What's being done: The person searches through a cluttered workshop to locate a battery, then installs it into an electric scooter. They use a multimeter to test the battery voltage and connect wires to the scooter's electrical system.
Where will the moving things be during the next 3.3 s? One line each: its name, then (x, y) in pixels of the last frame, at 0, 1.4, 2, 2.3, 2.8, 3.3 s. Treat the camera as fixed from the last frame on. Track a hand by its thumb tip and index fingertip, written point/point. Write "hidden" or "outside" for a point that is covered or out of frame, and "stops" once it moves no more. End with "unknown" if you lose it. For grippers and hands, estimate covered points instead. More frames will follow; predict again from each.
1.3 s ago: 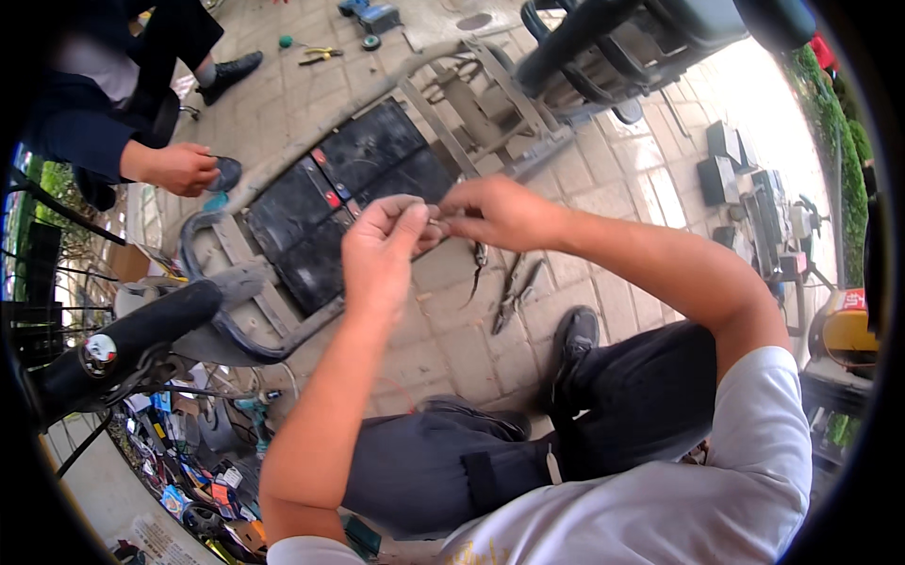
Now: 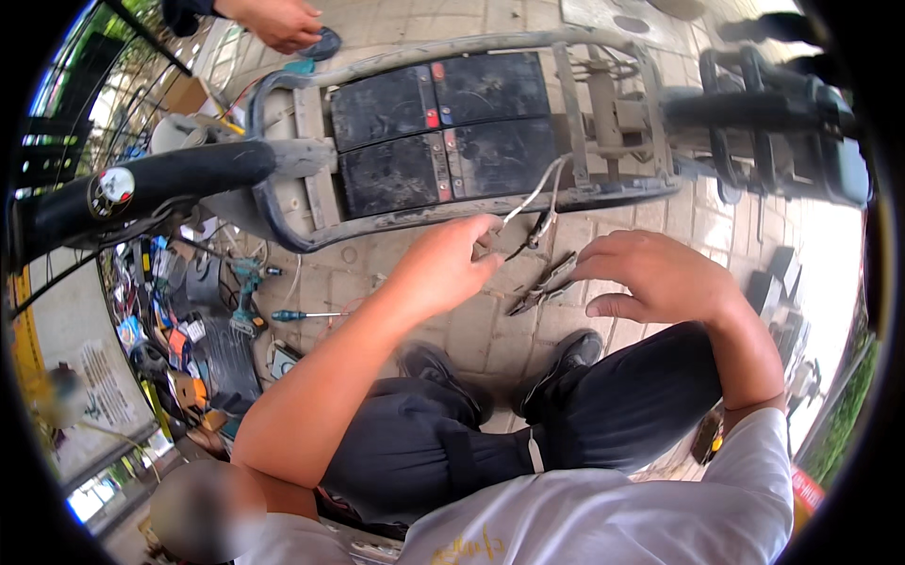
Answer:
left hand: (491, 260)/(488, 224) (402, 539)/(392, 551) outside outside outside outside
right hand: (591, 312)/(581, 277) (570, 101)/(566, 82) (330, 544)/(342, 531) outside outside outside

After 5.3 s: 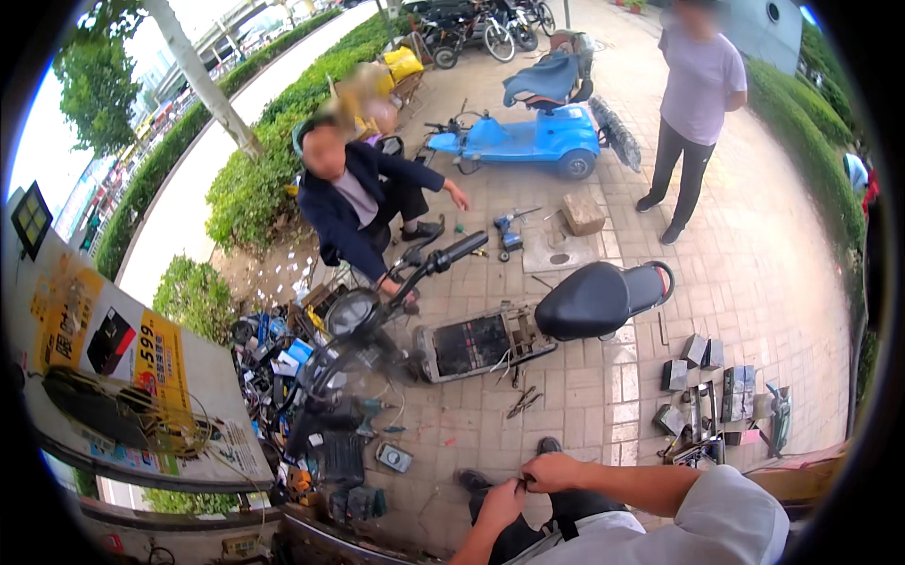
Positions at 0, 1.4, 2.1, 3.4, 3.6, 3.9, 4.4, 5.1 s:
small clear plastic screw bag: (520, 484) (520, 421) (523, 387) (504, 370) (505, 372) (508, 370) (508, 367) (482, 344)
left hand: (523, 484)/(519, 485) (520, 414)/(530, 418) (519, 383)/(526, 384) (507, 370)/(511, 374) (507, 372)/(510, 378) (510, 370)/(512, 375) (507, 363)/(513, 368) (483, 341)/(488, 344)
right hand: (527, 487)/(530, 480) (527, 417)/(533, 413) (524, 385)/(527, 383) (506, 371)/(511, 371) (507, 373)/(511, 374) (509, 372)/(511, 373) (510, 364)/(513, 371) (529, 355)/(530, 360)

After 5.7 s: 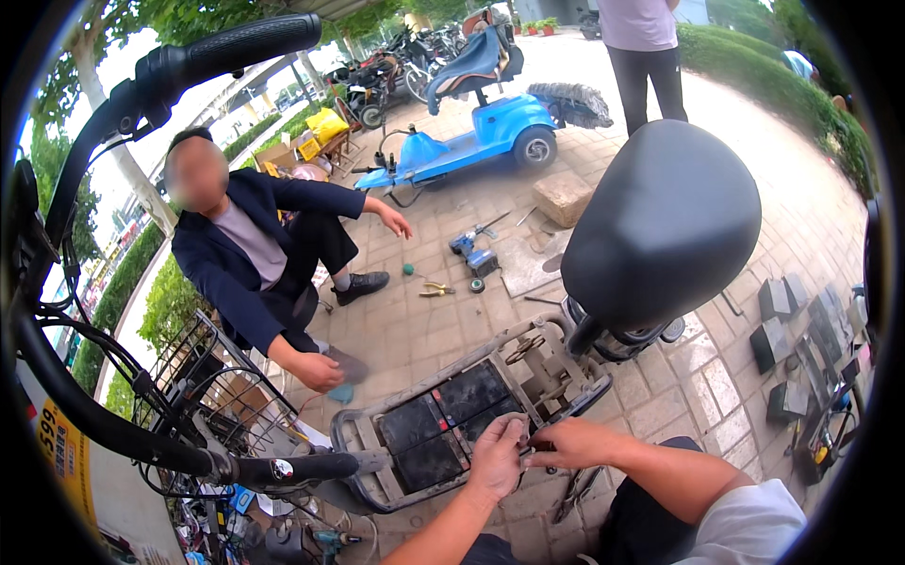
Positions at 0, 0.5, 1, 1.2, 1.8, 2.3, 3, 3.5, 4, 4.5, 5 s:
small clear plastic screw bag: (522, 442) (518, 430) (521, 434) (522, 432) (522, 433) (521, 434) (519, 430) (520, 433) (537, 419) (610, 449) (649, 462)
handful of small silver screws: hidden hidden hidden hidden hidden hidden hidden (518, 443) (522, 441) (533, 466) (539, 482)
left hand: (512, 425)/(519, 419) (505, 424)/(510, 415) (506, 424)/(517, 422) (507, 426)/(519, 424) (511, 429)/(524, 426) (511, 427)/(523, 424) (500, 424)/(518, 417) (508, 426)/(525, 421) (517, 429)/(534, 421) (532, 487)/(541, 484) (527, 502)/(527, 503)
right hand: (529, 465)/(537, 451) (524, 434)/(529, 433) (525, 437)/(532, 435) (525, 437)/(534, 434) (526, 432)/(533, 426) (524, 429)/(533, 425) (525, 423)/(530, 423) (527, 424)/(532, 421) (545, 408)/(556, 412) (644, 443)/(648, 441) (641, 466)/(643, 461)

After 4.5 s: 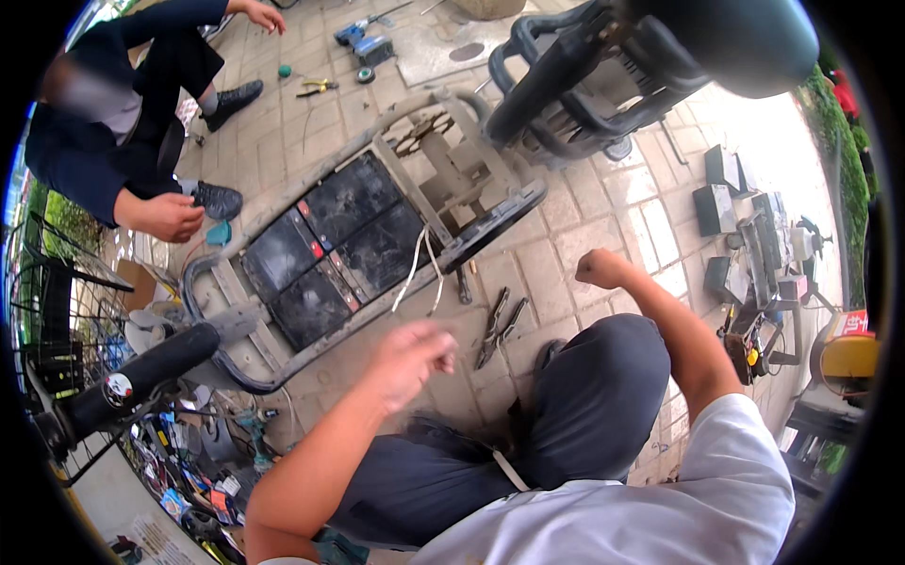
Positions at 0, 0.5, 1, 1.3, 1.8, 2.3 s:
small clear plastic screw bag: (542, 282) (579, 300) (575, 331) (527, 300) hidden hidden
handful of small silver screws: (444, 306) (454, 320) (460, 329) (443, 338) stops
left hand: (445, 337)/(458, 331) (442, 338)/(441, 338) (462, 334)/(451, 333) (370, 384)/(371, 384) (334, 445)/(336, 444) (324, 437)/(327, 440)
right hand: (577, 278)/(580, 275) (570, 304)/(571, 297) (569, 334)/(569, 328) (529, 310)/(527, 304) (498, 345)/(493, 335) (515, 340)/(509, 329)

